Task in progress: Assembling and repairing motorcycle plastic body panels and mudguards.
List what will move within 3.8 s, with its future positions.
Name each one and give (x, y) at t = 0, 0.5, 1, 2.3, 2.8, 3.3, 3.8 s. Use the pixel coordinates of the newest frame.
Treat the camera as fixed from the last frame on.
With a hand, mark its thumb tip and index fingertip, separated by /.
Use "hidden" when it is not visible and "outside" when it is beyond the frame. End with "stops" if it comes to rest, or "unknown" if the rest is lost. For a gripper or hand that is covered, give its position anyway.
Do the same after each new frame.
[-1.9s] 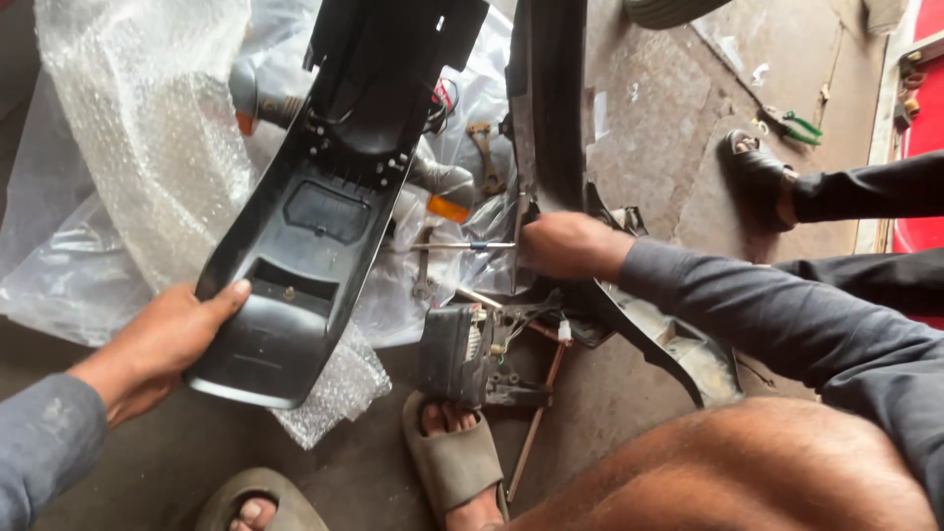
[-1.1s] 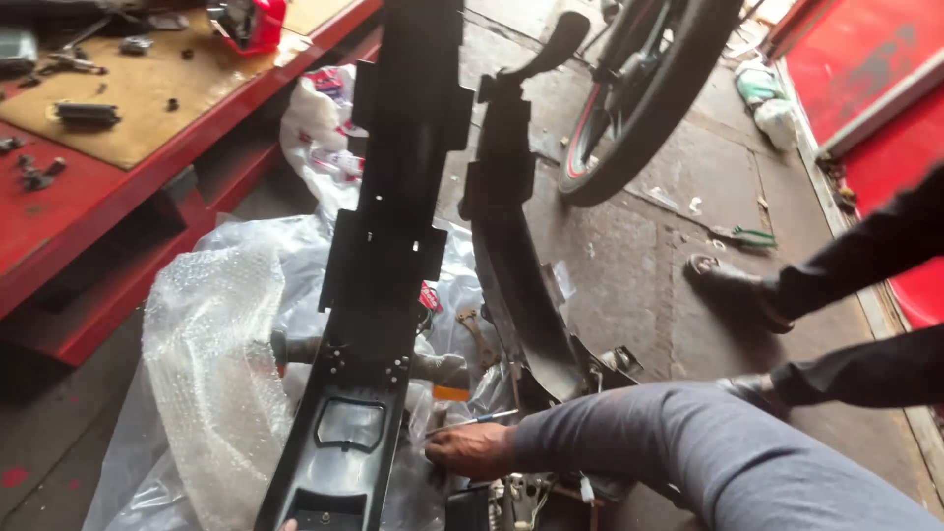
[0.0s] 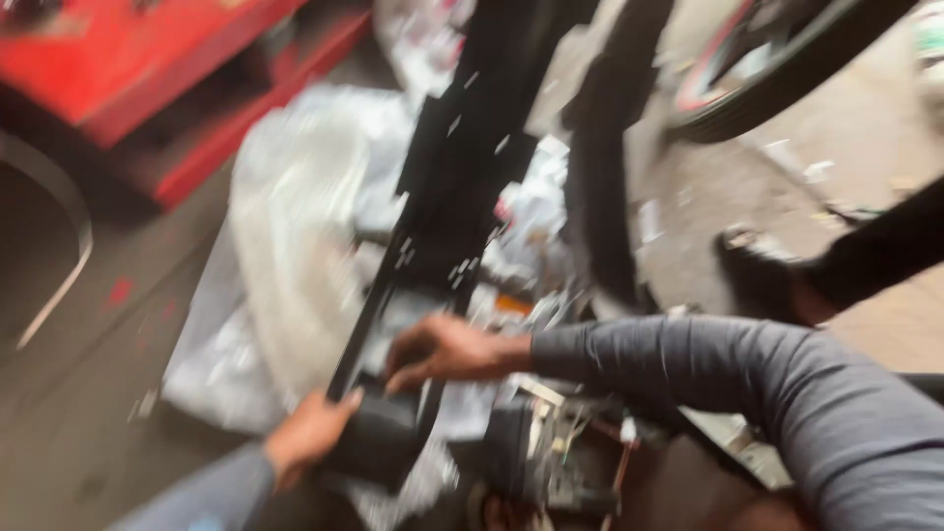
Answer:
new black plastic mudguard: (450, 221) (435, 248) (436, 254) (426, 260) stops
right hand: (399, 384)/(396, 378) (456, 328)/(449, 325) (403, 399)/(396, 394) (380, 407)/(382, 401) (373, 397)/(396, 392) (406, 394)/(390, 401) (377, 412)/(383, 400)

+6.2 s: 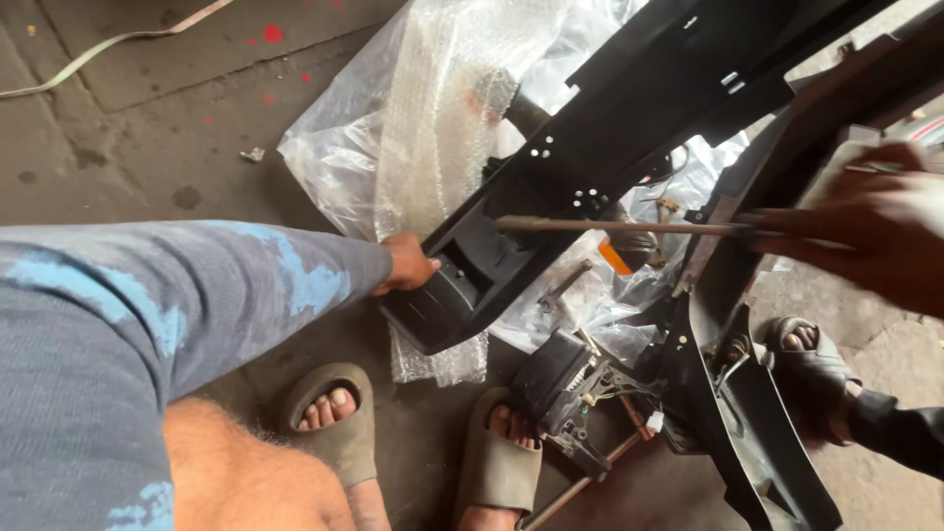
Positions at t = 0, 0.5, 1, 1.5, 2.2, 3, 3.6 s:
new black plastic mudguard: (597, 148) (594, 142) (593, 141) (601, 137) (600, 150) (598, 177) (654, 122)
T-handle socket wrench: (649, 227) (577, 247) (567, 242) (565, 219) (567, 221) (565, 236) (594, 239)
right hand: (875, 220)/(831, 207) (640, 254)/(612, 237) (646, 236)/(595, 220) (655, 98)/(624, 167) (660, 175)/(635, 162) (641, 182)/(626, 171) (678, 175)/(658, 162)

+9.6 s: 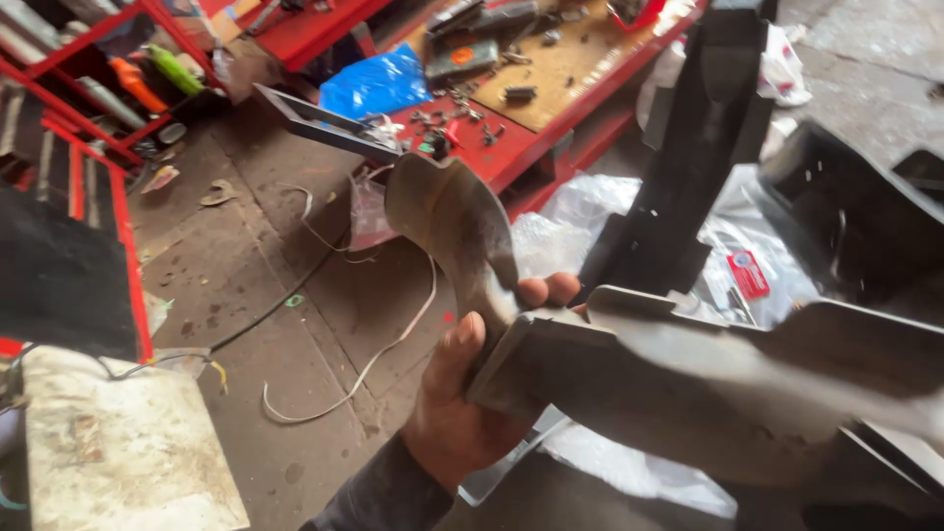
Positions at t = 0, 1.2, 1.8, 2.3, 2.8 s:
old dusty mudguard: (767, 406) (778, 353) (777, 339) (846, 416) (792, 426)
left hand: (459, 323)/(533, 288) (551, 407)/(603, 384) (525, 406)/(566, 362) (568, 413)/(623, 338) (552, 406)/(628, 385)

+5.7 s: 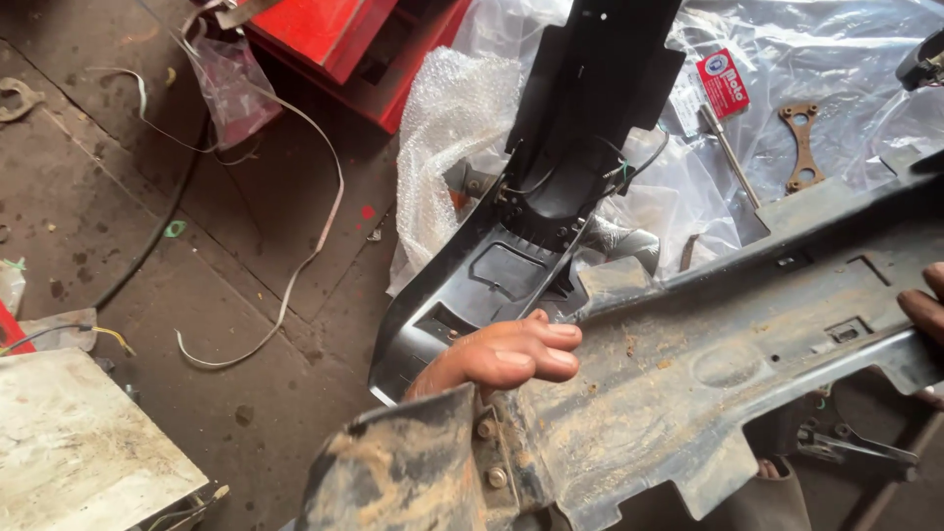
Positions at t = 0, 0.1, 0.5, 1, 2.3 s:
old dusty mudguard: (737, 339) (736, 342) (739, 348) (746, 359) (829, 277)
left hand: (463, 398)/(519, 371) (483, 405)/(521, 383) (534, 435)/(540, 404) (433, 377)/(483, 333) (327, 195)/(361, 166)

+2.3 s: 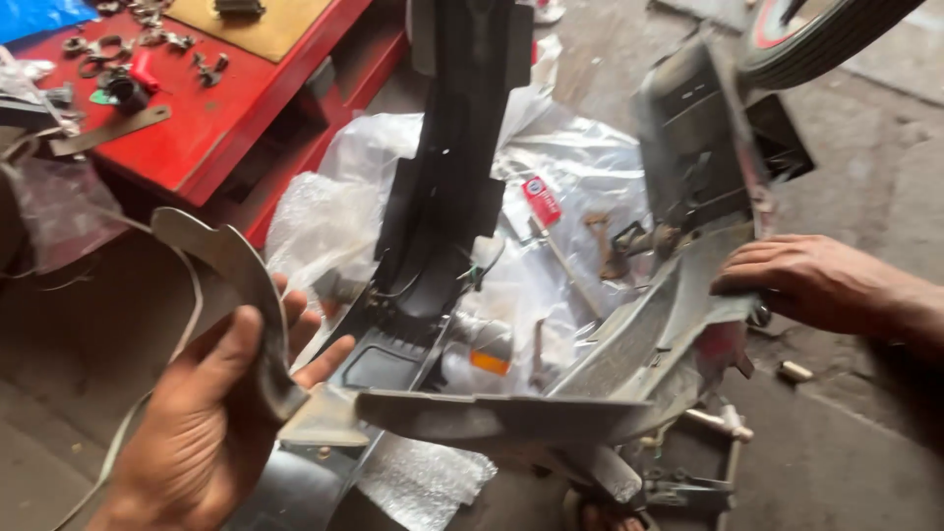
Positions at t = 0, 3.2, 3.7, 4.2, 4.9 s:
old dusty mudguard: (649, 347) hidden (843, 76) (814, 76) (800, 4)

